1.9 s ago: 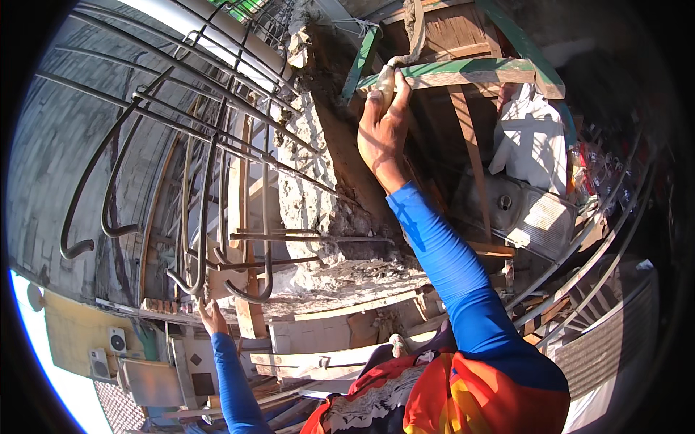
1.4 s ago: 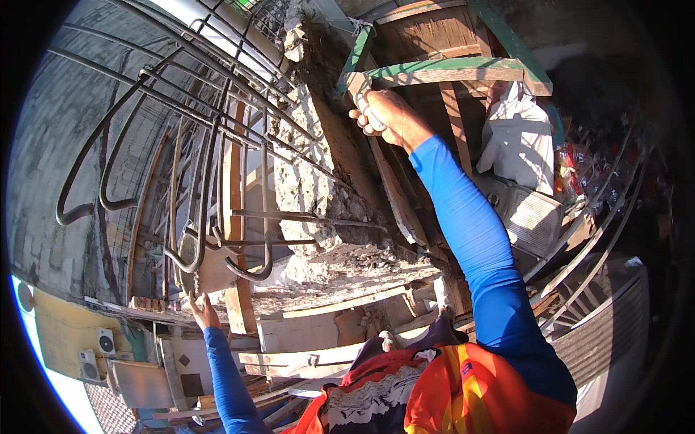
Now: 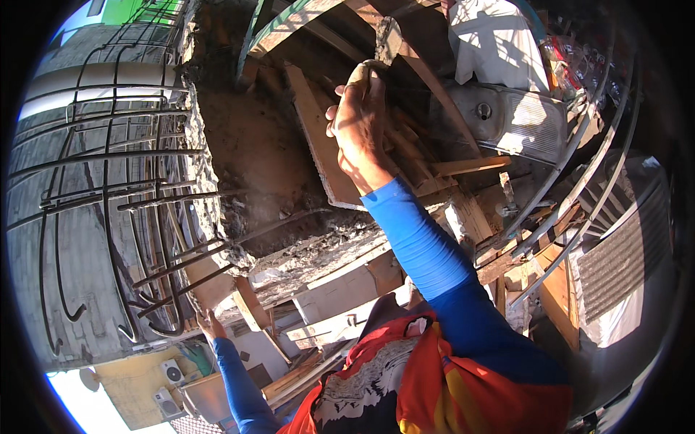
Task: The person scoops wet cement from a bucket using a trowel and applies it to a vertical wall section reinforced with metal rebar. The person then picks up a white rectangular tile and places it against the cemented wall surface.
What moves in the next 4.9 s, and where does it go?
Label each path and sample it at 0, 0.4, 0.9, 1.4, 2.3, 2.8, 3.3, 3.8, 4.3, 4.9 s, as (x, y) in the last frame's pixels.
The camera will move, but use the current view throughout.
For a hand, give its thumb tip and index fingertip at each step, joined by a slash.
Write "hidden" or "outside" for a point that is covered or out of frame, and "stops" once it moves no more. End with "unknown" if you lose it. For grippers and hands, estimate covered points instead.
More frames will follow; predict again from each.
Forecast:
metal trowel with pale handle: (383, 54) (346, 81) outside (187, 300) (173, 286) (194, 307) (265, 354) (290, 321) (296, 316) (291, 326)
white bucket of thick cement: (208, 284) (208, 283) (206, 270) (204, 276) (200, 278) stops
gray pail of pale runny cement: hidden hidden hidden hidden (302, 328) (302, 328) (302, 328) (305, 326) (310, 323) (323, 335)
left hand: (206, 308)/(197, 310) (202, 312)/(198, 312) (200, 300)/(207, 294) (199, 288)/(200, 281) (193, 286)/(192, 279) (192, 290)/(197, 283) (297, 336)/(300, 336) (324, 318)/(319, 322) (313, 319)/(320, 321) (327, 331)/(334, 333)
right hand: (345, 85)/(347, 76) (340, 107)/(341, 101) (330, 404)/(322, 376) (188, 309)/(184, 291) (162, 295)/(173, 285) (181, 333)/(197, 312) (261, 376)/(271, 359) (294, 346)/(297, 339) (299, 339)/(301, 332) (293, 347)/(297, 339)

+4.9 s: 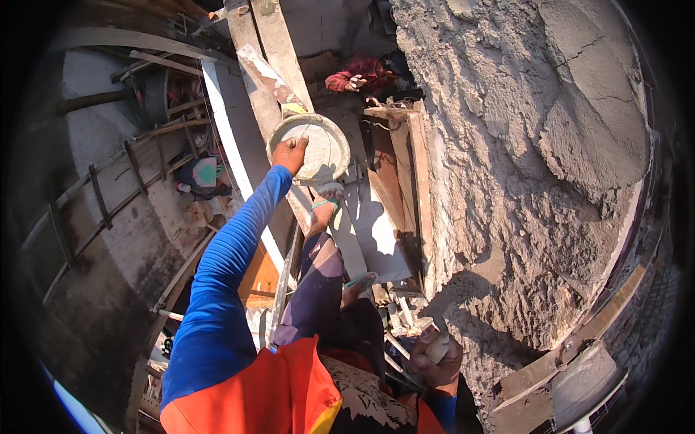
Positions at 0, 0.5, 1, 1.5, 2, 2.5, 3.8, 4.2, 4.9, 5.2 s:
metal trowel with pale handle: (443, 307) (411, 311) (407, 340) (415, 379) (423, 397) (431, 410) (493, 410) (518, 399) (505, 419) outside
gray pail of pale runny cement: (308, 150) (299, 176) stops
left hand: (305, 136)/(301, 154) (305, 189)/(303, 197) (322, 200)/(313, 190) (332, 271)/(339, 258) (395, 359)/(400, 346) outside/(502, 431) outside outside outside outside
right hand: (412, 358)/(420, 343) (395, 365)/(400, 351) (397, 386)/(404, 371) (398, 407)/(406, 396) (400, 412)/(402, 405) (416, 418)/(419, 410) (486, 413)/(492, 403) (523, 402)/(526, 396) (495, 420)/(499, 414) outside

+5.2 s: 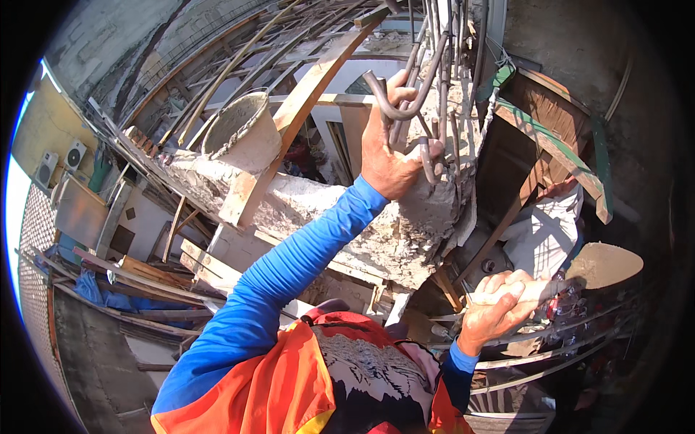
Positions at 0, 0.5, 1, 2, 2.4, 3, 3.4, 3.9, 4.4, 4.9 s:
metal trowel with pale handle: (576, 277) (327, 172) (251, 124) (238, 139) (232, 177) (433, 324) (500, 259) (512, 221) (517, 196) (499, 161)
white bucket of thick cement: (241, 132) (242, 134) (258, 133) (253, 132) stops
left hand: (441, 151)/(405, 92) (206, 144)/(204, 152) (222, 148)/(224, 139) (214, 143)/(224, 137) (210, 147)/(216, 139) (207, 151)/(205, 118) (389, 227)/(362, 108) (422, 138)/(376, 68) (387, 109)/(367, 63) (380, 108)/(342, 51)
right hand: (513, 289)/(537, 269) (316, 234)/(339, 204) (251, 118)/(256, 114) (242, 132)/(254, 140) (224, 212)/(243, 208) (406, 368)/(418, 351) (483, 296)/(485, 279) (500, 238)/(492, 223) (492, 187)/(498, 189) (492, 165)/(483, 164)

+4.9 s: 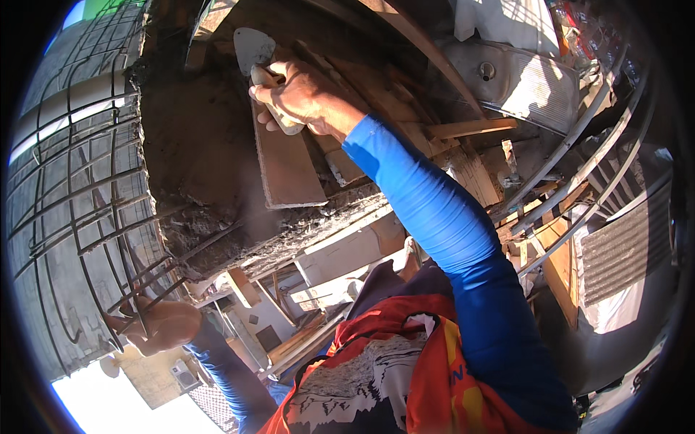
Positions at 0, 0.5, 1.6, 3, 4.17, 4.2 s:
metal trowel with pale handle: (256, 63) (236, 66) (237, 78) outside (165, 86) (164, 87)
left hand: (124, 336)/(106, 311) (124, 335)/(108, 318) (132, 339)/(115, 323) (144, 316)/(125, 293) (147, 319)/(131, 285) (147, 319)/(132, 285)
right hand: (247, 87)/(254, 89) (235, 70)/(234, 82) (240, 84)/(254, 104) (160, 57)/(169, 20) (183, 107)/(185, 90) (183, 105)/(186, 91)

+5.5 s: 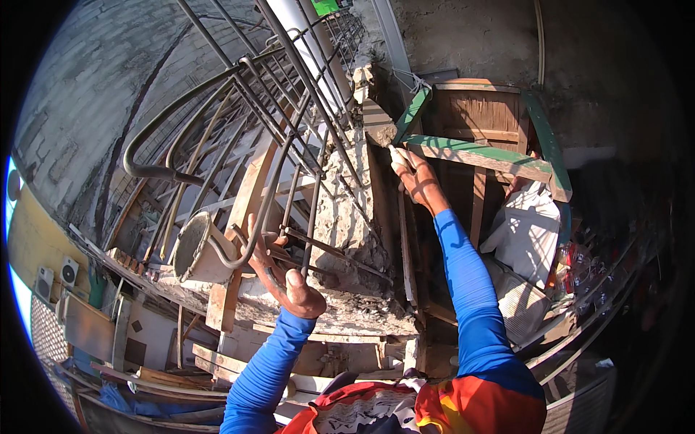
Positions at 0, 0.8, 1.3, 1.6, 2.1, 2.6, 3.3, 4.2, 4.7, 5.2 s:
metal trowel with pale handle: (386, 138) (407, 175) (508, 234) (474, 432) (170, 297) (183, 275) (213, 289) (281, 355) (311, 358) (344, 369)
left hand: (291, 271)/(245, 227) (330, 259)/(273, 213) (341, 315)/(289, 262) (288, 356)/(282, 330) (278, 368)/(283, 360) (287, 394)/(290, 391) (287, 389)/(293, 388) (296, 402)/(300, 400) (295, 396)/(300, 397) (300, 400)/(304, 400)
right hand: (396, 164)/(397, 152) (414, 163)/(407, 172) (517, 282)/(503, 252) outside/(466, 395) (180, 343)/(197, 310) (187, 314)/(205, 293) (217, 321)/(224, 306) (285, 372)/(293, 368) (318, 376)/(326, 374) (351, 387)/(362, 383)

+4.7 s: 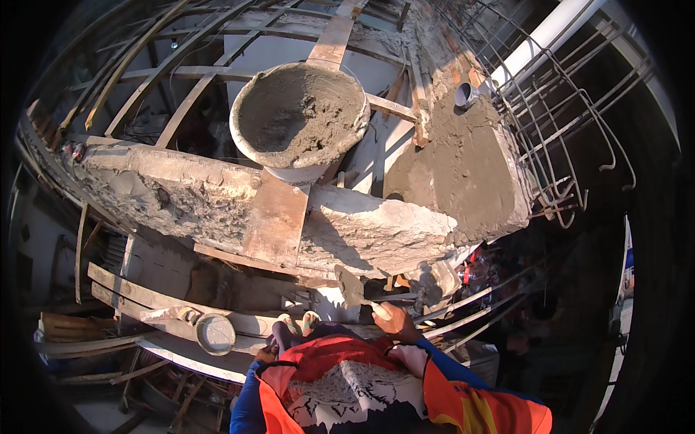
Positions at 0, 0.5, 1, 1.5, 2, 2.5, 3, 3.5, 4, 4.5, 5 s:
metal trowel with pale handle: (358, 296) (367, 308) (366, 310) (353, 317) (340, 313) (359, 301) (385, 282) (420, 254) (442, 172) (428, 156) (404, 173)
left hand: (278, 346)/(275, 346) (278, 350)/(276, 348) (288, 345)/(288, 341) (433, 264)/(433, 240) (528, 222)/(524, 188) (520, 221)/(521, 190) (504, 250)/(517, 221) (305, 324)/(302, 314) (228, 349)/(227, 347) (203, 376)/(206, 376) (219, 388)/(222, 389)
right hand: (375, 316)/(382, 313) (383, 326)/(388, 322) (374, 329)/(378, 322) (344, 330)/(344, 332) (330, 339)/(331, 339) (349, 337)/(348, 338) (372, 331)/(373, 329) (417, 290)/(418, 284) (420, 204)/(426, 193) (405, 184)/(408, 181) (391, 202)/(391, 202)

